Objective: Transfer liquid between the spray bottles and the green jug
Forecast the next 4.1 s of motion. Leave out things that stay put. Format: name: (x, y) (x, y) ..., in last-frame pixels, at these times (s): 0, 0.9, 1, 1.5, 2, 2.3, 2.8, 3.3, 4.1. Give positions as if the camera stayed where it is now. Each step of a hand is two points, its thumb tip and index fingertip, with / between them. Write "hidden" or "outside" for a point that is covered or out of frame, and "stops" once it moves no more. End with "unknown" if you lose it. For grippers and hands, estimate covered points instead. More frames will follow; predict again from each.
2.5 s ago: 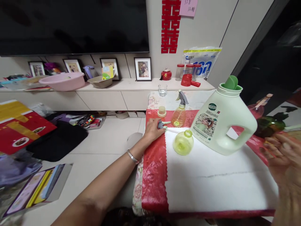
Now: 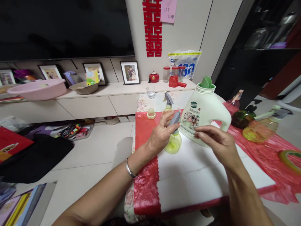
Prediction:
grey trigger spray head: (174, 120) (175, 124) (177, 123) (175, 124) (175, 124) (176, 125) (176, 125) (176, 126) (180, 131)
left hand: (174, 128)/(183, 127) (176, 132)/(178, 125) (176, 132)/(179, 125) (175, 134)/(174, 128) (174, 133)/(174, 128) (172, 133)/(173, 128) (178, 134)/(173, 128) (176, 133)/(173, 128) (173, 134)/(174, 128)
right hand: (199, 134)/(196, 130) (180, 133)/(177, 128) (180, 133)/(177, 129) (179, 133)/(177, 128) (178, 133)/(175, 126) (176, 134)/(176, 129) (179, 135)/(177, 130) (178, 143)/(175, 135) (184, 136)/(178, 135)

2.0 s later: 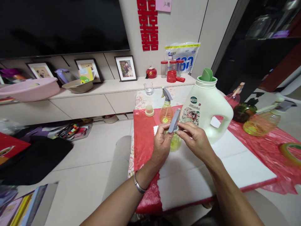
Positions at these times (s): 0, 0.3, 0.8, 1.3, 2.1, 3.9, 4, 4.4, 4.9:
grey trigger spray head: (174, 121) (175, 122) (175, 123) (176, 123) (179, 128) (173, 128) stops
right hand: (178, 130)/(174, 124) (176, 131)/(175, 126) (179, 133)/(176, 128) (178, 141)/(175, 133) (184, 134)/(178, 132) (175, 133)/(175, 128) (175, 133)/(175, 128) (175, 132)/(176, 129) (174, 130)/(177, 130)

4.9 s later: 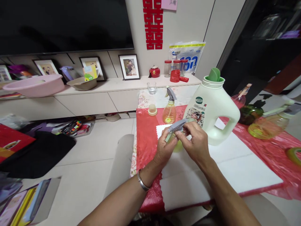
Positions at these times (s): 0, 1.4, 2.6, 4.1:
grey trigger spray head: (177, 126) (178, 122) (180, 123) (183, 124)
right hand: (178, 130)/(182, 130) (176, 133)/(179, 126) (177, 132)/(180, 130) (203, 122)/(192, 121)

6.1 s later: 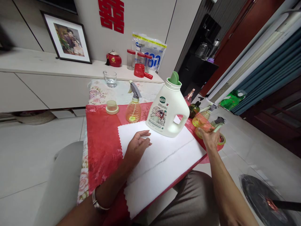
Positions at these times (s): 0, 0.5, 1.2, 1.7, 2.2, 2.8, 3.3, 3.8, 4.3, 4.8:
yellow translucent ribbed bottle: (134, 111) (134, 111) (134, 111) (134, 111) (140, 122) (150, 139) (155, 165) (150, 153) (172, 149) (165, 139)
grey trigger spray head: (135, 90) (135, 90) (135, 90) (134, 92) (136, 99) (139, 111) (119, 129) (118, 123) (103, 115) (117, 124)
left hand: (149, 138)/(149, 132) (149, 138)/(149, 133) (140, 136)/(139, 128) (138, 116)/(125, 99) unknown

